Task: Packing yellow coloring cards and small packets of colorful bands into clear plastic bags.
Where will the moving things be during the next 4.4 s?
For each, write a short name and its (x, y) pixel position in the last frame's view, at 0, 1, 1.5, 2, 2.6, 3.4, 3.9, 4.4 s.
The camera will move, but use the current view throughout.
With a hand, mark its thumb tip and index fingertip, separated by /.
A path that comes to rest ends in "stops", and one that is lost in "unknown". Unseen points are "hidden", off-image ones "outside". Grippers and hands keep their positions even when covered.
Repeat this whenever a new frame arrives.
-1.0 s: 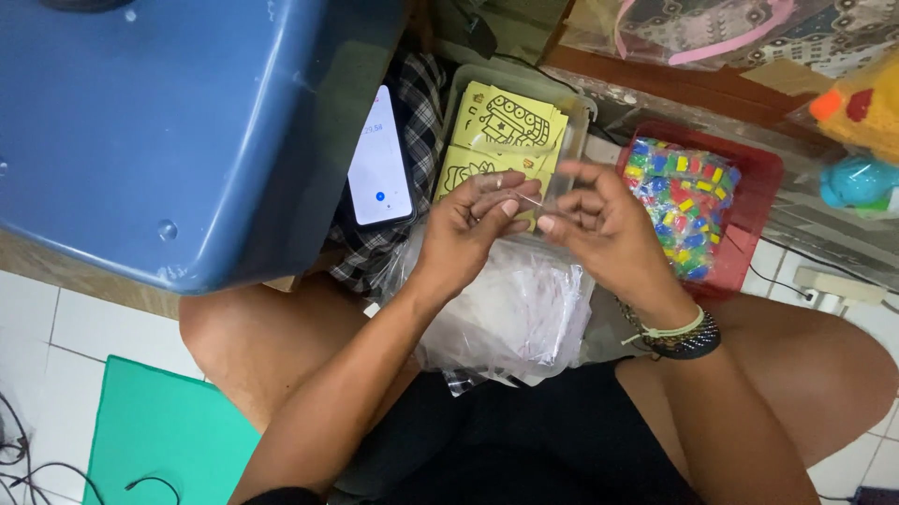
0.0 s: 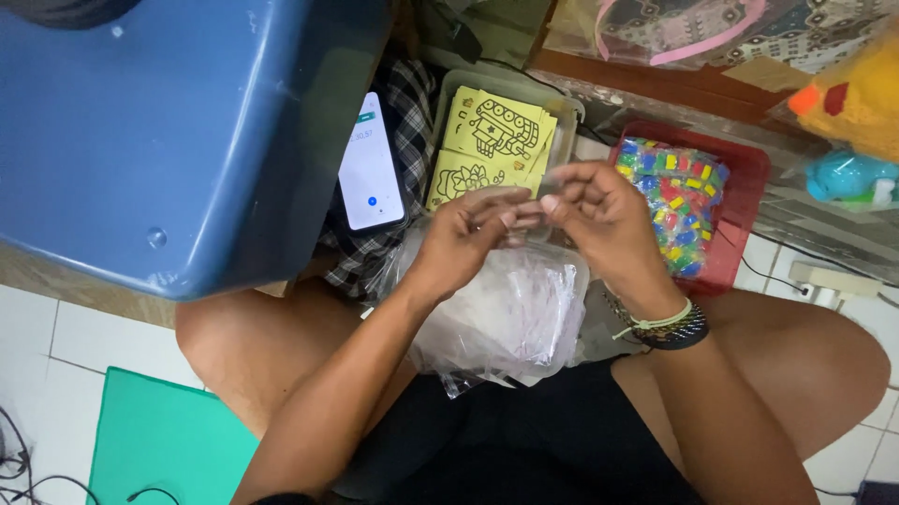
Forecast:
small clear plastic bag: (531, 208) (566, 283) (562, 263) (506, 203) (534, 230) (522, 175) (553, 214) (546, 226)
yellow tank coloring card: (501, 128) (501, 128) (502, 136) (591, 153) (649, 155) (633, 180) (561, 205) (571, 229)
left hand: (511, 214)/(525, 187) (544, 288)/(553, 284) (545, 287)/(554, 283) (512, 237)/(516, 227) (533, 251)/(536, 240) (492, 209)/(498, 194) (557, 276)/(566, 200) (521, 221)/(527, 216)
right hand: (547, 202)/(558, 176) (522, 184)/(518, 158) (519, 161)/(525, 151) (607, 181)/(620, 147) (643, 189)/(725, 98) (648, 202)/(644, 191) (575, 210)/(569, 218) (576, 222)/(577, 230)

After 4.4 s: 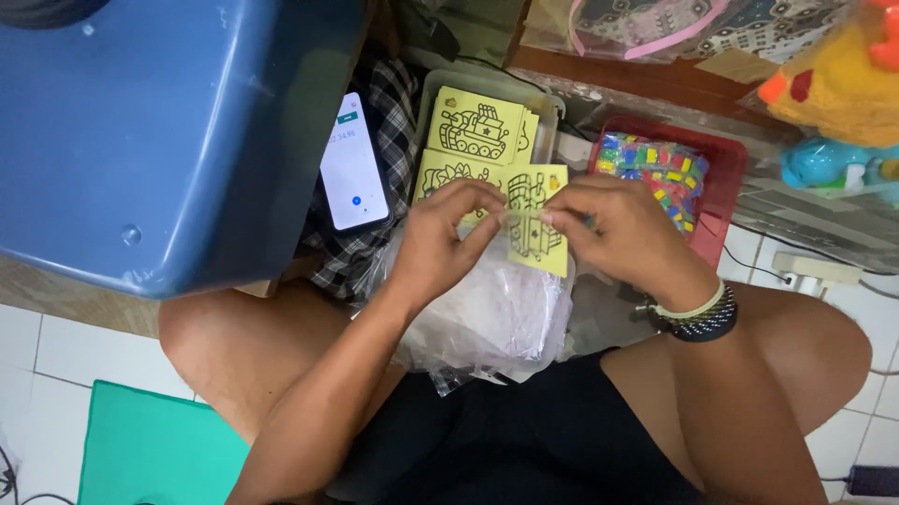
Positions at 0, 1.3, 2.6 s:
small clear plastic bag: (523, 220) (504, 224) (500, 236)
yellow tank coloring card: (538, 217) (559, 149) (490, 246)
left hand: (498, 216)/(503, 211) (513, 241)/(520, 226) (503, 219)/(510, 197)
right hand: (551, 215)/(552, 223) (595, 174)/(629, 104) (528, 233)/(515, 215)

